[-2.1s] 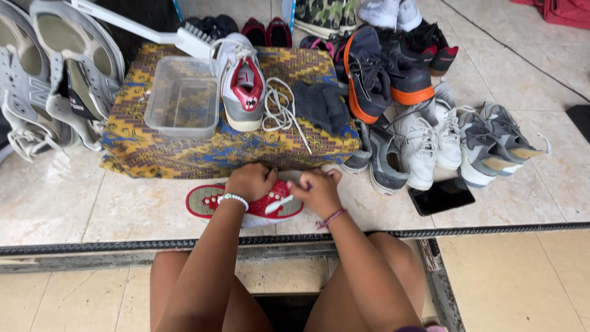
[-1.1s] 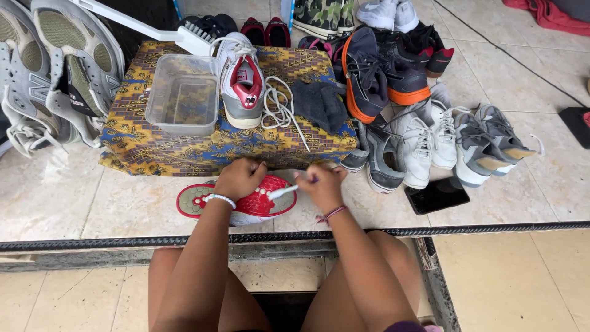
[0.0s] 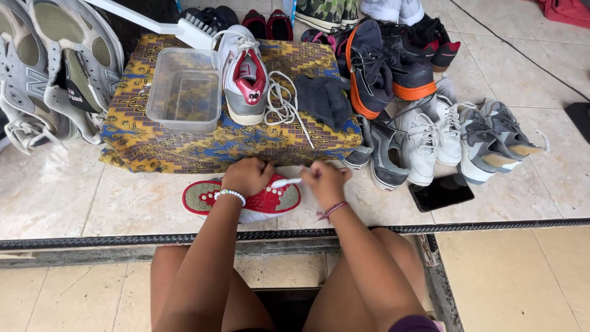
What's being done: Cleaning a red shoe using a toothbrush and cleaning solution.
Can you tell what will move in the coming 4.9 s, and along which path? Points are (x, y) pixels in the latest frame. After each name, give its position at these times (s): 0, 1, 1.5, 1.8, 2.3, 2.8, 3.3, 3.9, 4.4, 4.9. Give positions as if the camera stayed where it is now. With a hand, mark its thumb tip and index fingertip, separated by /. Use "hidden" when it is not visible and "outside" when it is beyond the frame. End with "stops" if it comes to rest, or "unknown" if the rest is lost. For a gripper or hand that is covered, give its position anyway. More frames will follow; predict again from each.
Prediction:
white and purple toothbrush: (299, 180) (294, 189) (312, 185) (305, 188) (297, 200) (304, 179) (283, 196) (292, 201) (303, 184) (291, 199)
left hand: (271, 167)/(260, 186) (271, 168)/(260, 184) (271, 168)/(262, 185) (270, 168)/(261, 187) (272, 168)/(262, 186) (276, 169)/(268, 182) (287, 169)/(279, 183) (274, 164)/(263, 179) (284, 174)/(274, 182) (281, 168)/(270, 177)
right hand: (298, 171)/(312, 178) (293, 178)/(308, 185) (311, 176)/(323, 180) (306, 179)/(316, 181) (296, 187)/(307, 193) (305, 167)/(319, 175) (284, 180)/(298, 185) (290, 186)/(305, 192) (301, 174)/(315, 176) (287, 189)/(302, 193)

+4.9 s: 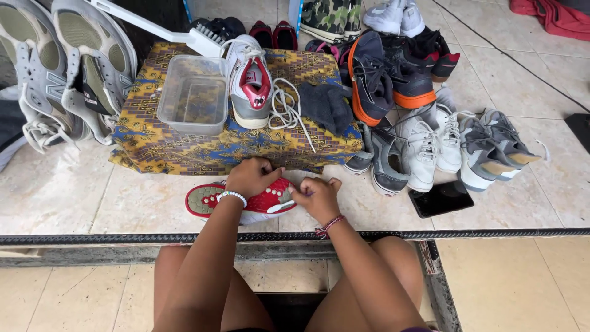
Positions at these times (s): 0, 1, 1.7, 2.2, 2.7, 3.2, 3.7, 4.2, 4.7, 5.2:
white and purple toothbrush: (292, 202) (297, 198) (297, 203) (302, 188) (286, 203) (299, 189) (291, 200) (297, 190) (295, 198) (301, 195)
right hand: (289, 191)/(303, 196) (291, 187)/(306, 192) (292, 190)/(306, 198) (302, 177)/(315, 185) (283, 190)/(300, 196) (296, 179)/(310, 185) (285, 188)/(300, 192) (293, 180)/(307, 186) (289, 186)/(304, 193) (299, 184)/(309, 193)

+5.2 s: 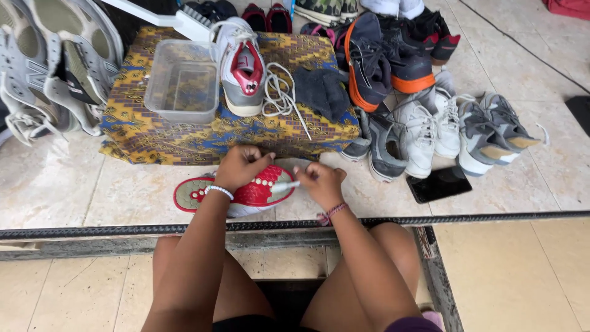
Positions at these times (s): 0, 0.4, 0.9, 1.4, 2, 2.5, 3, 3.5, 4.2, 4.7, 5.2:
white and purple toothbrush: (298, 184) (304, 178) (285, 196) (301, 177) (297, 181) (295, 184) (291, 187) (304, 175) (300, 176) (293, 182) (282, 191)
right hand: (296, 173)/(306, 182) (303, 167)/(313, 177) (281, 182)/(297, 189) (299, 167)/(313, 176) (293, 172)/(307, 177) (292, 172)/(306, 181) (287, 175)/(301, 182) (304, 164)/(316, 174) (297, 168)/(310, 175) (289, 171)/(306, 178) (277, 180)/(296, 187)

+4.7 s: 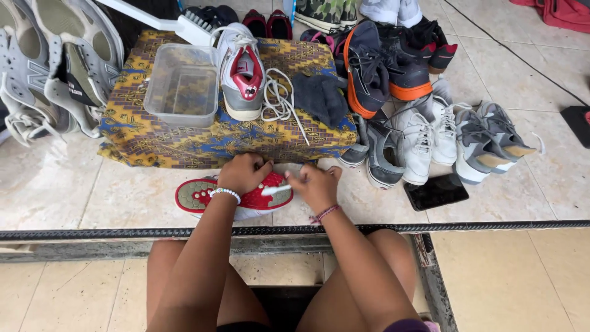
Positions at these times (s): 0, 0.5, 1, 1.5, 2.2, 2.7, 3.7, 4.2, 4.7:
white and purple toothbrush: (289, 186) (278, 195) (296, 178) (278, 197) (289, 188) (287, 192) (285, 195) (292, 184) (295, 185)
right hand: (286, 175)/(303, 183) (274, 184)/(292, 191) (296, 168)/(310, 181) (277, 181)/(294, 189) (284, 179)/(300, 184) (282, 181)/(300, 188) (285, 182)/(299, 190) (293, 176)/(304, 182) (296, 176)/(306, 182)

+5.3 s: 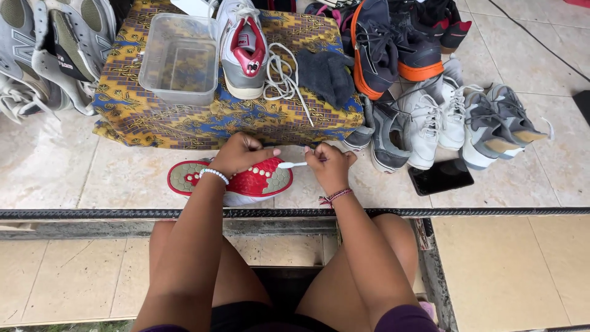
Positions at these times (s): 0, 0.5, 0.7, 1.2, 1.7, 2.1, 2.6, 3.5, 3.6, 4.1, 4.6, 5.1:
white and purple toothbrush: (305, 163) (287, 186) (302, 167) (282, 188) (290, 175) (298, 165) (283, 183) (299, 166) (293, 173) (287, 179) (300, 166) (287, 179)
right hand: (305, 151)/(317, 161) (282, 173)/(300, 177) (299, 158)/(312, 162) (280, 174)/(295, 179) (286, 162)/(300, 168) (299, 154)/(310, 165) (280, 170)/(296, 177) (299, 156)/(313, 163) (291, 163)/(305, 168) (284, 166)/(301, 171) (297, 156)/(313, 163) (283, 166)/(299, 173)

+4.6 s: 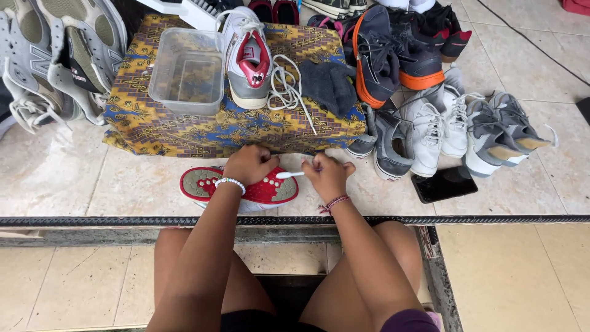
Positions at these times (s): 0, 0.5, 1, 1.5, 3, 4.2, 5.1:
sneaker with red sole: (240, 186) (240, 187) (236, 185) (231, 185) (232, 186) (238, 186) (266, 174)
white and purple toothbrush: (303, 173) (291, 186) (296, 186) (307, 171) (305, 177) (290, 187) (308, 170)
left hand: (278, 160)/(270, 170) (280, 161)/(270, 174) (271, 153)/(263, 171) (266, 151)/(256, 170) (268, 152)/(256, 171) (276, 159)/(265, 175) (273, 200)/(267, 158)
right hand: (300, 164)/(316, 170) (286, 174)/(302, 180) (292, 171)/(309, 178) (307, 158)/(321, 169) (303, 166)/(314, 172) (286, 174)/(303, 179) (308, 157)/(323, 166)

